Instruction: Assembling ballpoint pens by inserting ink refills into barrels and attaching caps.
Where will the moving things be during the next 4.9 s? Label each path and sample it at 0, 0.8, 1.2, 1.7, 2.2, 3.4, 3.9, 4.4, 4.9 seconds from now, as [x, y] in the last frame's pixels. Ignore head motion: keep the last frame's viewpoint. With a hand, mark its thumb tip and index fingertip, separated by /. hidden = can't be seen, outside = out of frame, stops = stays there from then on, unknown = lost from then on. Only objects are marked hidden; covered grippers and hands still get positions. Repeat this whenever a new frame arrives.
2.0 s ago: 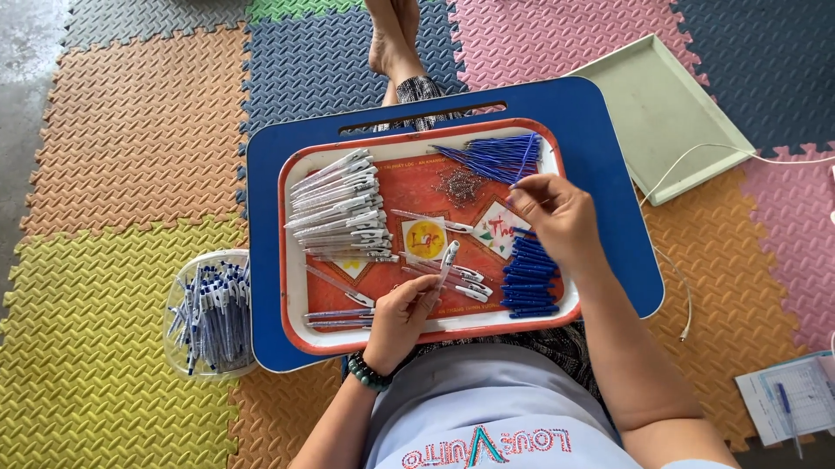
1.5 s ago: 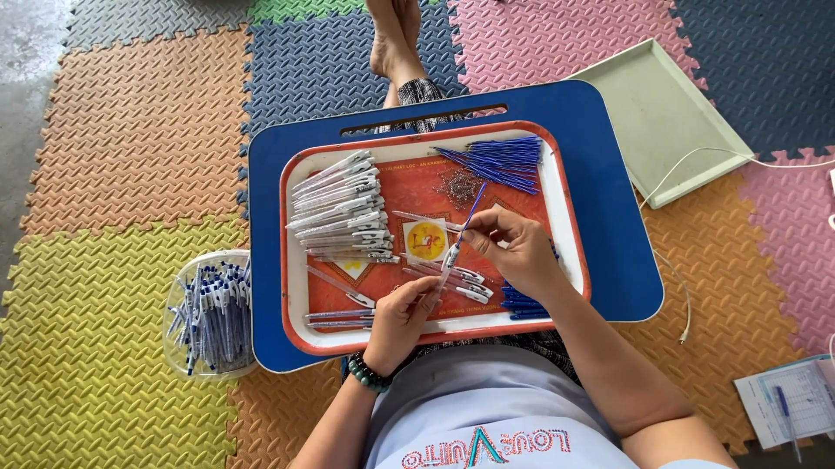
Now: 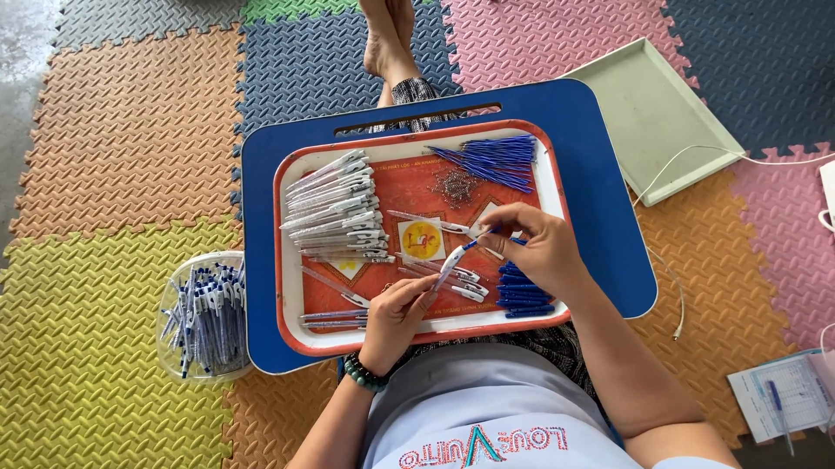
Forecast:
clear pen barrel with white clip: [444, 274] [444, 271] [447, 274] [446, 276] [372, 267] hidden [345, 283] stops
clear pen barrel with white clip: [337, 287] [337, 287] [337, 287] [337, 287] [337, 287] [353, 288] [436, 285] [433, 287] [430, 280]
blue pen plunger cap: [476, 240] [474, 244] [473, 251] [472, 253] [416, 259] hidden hidden hidden hidden
small metal spring: hidden hidden hidden hidden hidden hidden [448, 227] [450, 255] hidden
left hand: [435, 294]/[439, 276] [430, 291]/[436, 277] [432, 293]/[438, 279] [431, 294]/[437, 281] [348, 277]/[359, 264] [359, 296]/[359, 284] [435, 288]/[443, 267] [436, 288]/[444, 271] [426, 278]/[438, 265]
right hand: [480, 240]/[482, 225] [479, 239]/[474, 234] [473, 250]/[469, 248] [473, 253]/[469, 255] [493, 242]/[487, 232] [478, 202]/[478, 196] [469, 242]/[457, 229] [455, 265]/[455, 251] [460, 267]/[452, 259]

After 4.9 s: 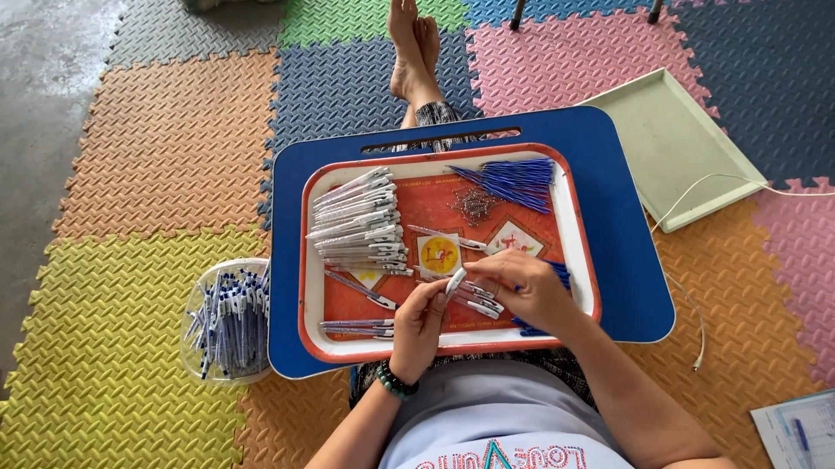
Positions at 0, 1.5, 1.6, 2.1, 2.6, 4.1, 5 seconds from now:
clear pen barrel with white clip: [446, 292] [459, 305] [457, 305] [449, 299] [447, 299] [442, 292] [449, 296]
thin blue ink refill: hidden hidden hidden [521, 199] [525, 206] [484, 243] [489, 252]
left hand: [440, 291]/[452, 279] [459, 306]/[464, 288] [457, 306]/[461, 287] [451, 304]/[456, 280] stops
right hand: [475, 282]/[466, 274] [547, 203]/[549, 200] [548, 204]/[551, 198] [547, 206]/[554, 202] [562, 198]/[566, 199] [518, 224]/[524, 225] [512, 226]/[518, 224]

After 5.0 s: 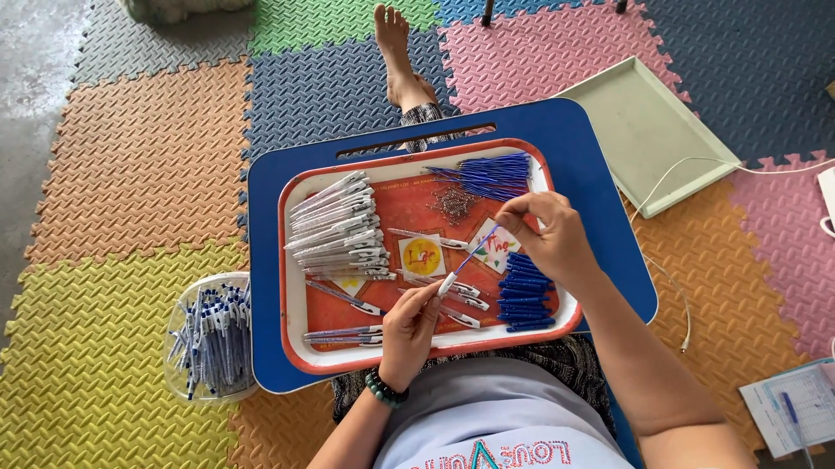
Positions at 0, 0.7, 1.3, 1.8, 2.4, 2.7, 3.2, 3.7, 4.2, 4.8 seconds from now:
clear pen barrel with white clip: [436, 297] [413, 288] [418, 290] [441, 292] [443, 295] [446, 296] stops
blue pen plunger cap: hidden hidden [530, 259] [474, 261] [476, 267] [477, 264] [477, 268] [478, 266] [479, 271] [482, 277]
left hand: [439, 303]/[443, 283] [410, 292]/[397, 261] [417, 296]/[412, 269] [439, 299]/[444, 276] [441, 301]/[448, 282] [444, 302]/[450, 286] [446, 304]/[451, 290] [443, 301]/[449, 288] [445, 303]/[451, 291] [445, 304]/[453, 294]
right hand: [496, 224]/[501, 222] [536, 273]/[536, 265] [539, 276]/[540, 270] [486, 261]/[486, 254] [485, 264]/[483, 258] [484, 259]/[485, 248] [481, 260]/[482, 254] [485, 256]/[484, 251] [487, 261]/[488, 259] [488, 263]/[492, 279]

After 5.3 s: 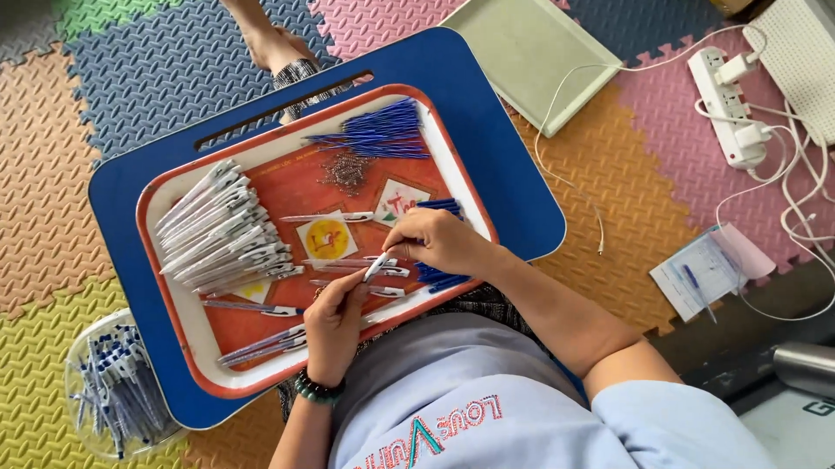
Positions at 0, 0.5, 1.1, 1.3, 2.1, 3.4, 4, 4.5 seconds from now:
clear pen barrel with white clip: [367, 276] [364, 279] [340, 280] [256, 287] [250, 320] stops
clear pen barrel with white clip: hidden hidden hidden [361, 271] [361, 271] [348, 272] stops
blue pen plunger cap: hidden hidden [372, 253] [301, 264] hidden hidden hidden hidden
left hand: [362, 285]/[368, 271] [365, 287]/[365, 275] [342, 290]/[340, 266] [260, 289]/[268, 276] [256, 333]/[248, 310] [345, 286]/[348, 275] stops
right hand: [389, 254]/[391, 252] [389, 254]/[392, 253] [385, 238]/[382, 236] [387, 200]/[387, 199] [315, 206]/[319, 200] [337, 231]/[333, 220] [360, 230]/[353, 221] [419, 154]/[425, 153]

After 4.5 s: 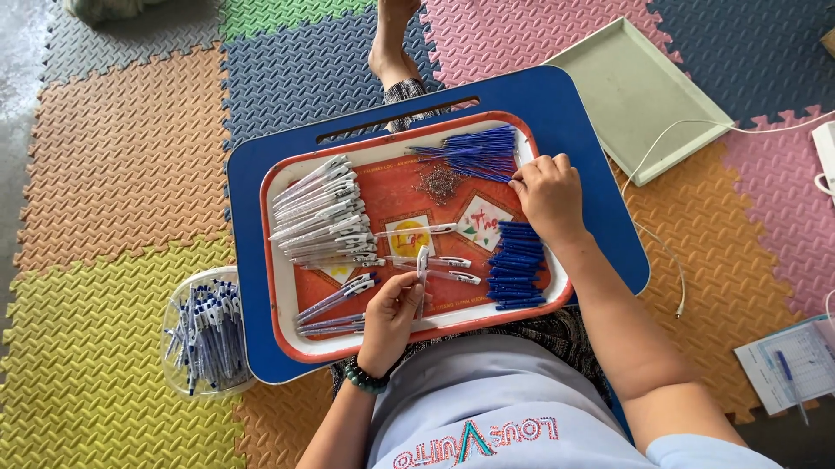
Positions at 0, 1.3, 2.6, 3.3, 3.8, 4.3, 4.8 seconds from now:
clear pen barrel with white clip: [420, 278] [434, 279] stops
thin blue ink refill: [485, 173] [485, 236] hidden hidden hidden hidden hidden
blue pen plunger cap: hidden hidden [509, 224] [461, 245] [462, 245] [460, 251] [456, 257]
right hand: [511, 179]/[516, 179] [516, 214]/[519, 217] [522, 228]/[523, 222] [474, 241]/[472, 233] [470, 236]/[469, 230] [461, 248]/[460, 246] [457, 257]/[456, 254]

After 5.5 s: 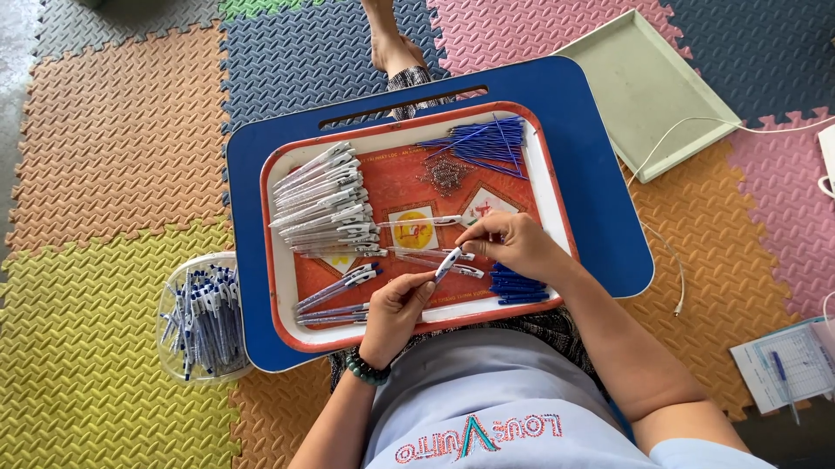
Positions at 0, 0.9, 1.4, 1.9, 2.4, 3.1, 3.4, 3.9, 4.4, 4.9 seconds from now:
clear pen barrel with white clip: [441, 272] [328, 273] [338, 279] stops
thin blue ink refill: hidden hidden hidden hidden hidden hidden [484, 162] [483, 198] [480, 229] hidden
left hand: [429, 286]/[436, 274] [321, 273]/[329, 267] [339, 282]/[346, 274] [436, 270]/[440, 263] [435, 281]/[441, 271] [431, 282]/[435, 272] [428, 281]/[425, 270] [428, 279]/[424, 267] [432, 281]/[428, 270] [437, 283]/[433, 269]
right hand: [462, 250]/[461, 247] [481, 246]/[481, 241] [491, 218]/[495, 217] [488, 221]/[485, 213] [463, 232]/[467, 220] [459, 249]/[455, 238] [516, 162]/[524, 160] [504, 197]/[505, 196] [510, 219]/[508, 219] [464, 243]/[454, 240]

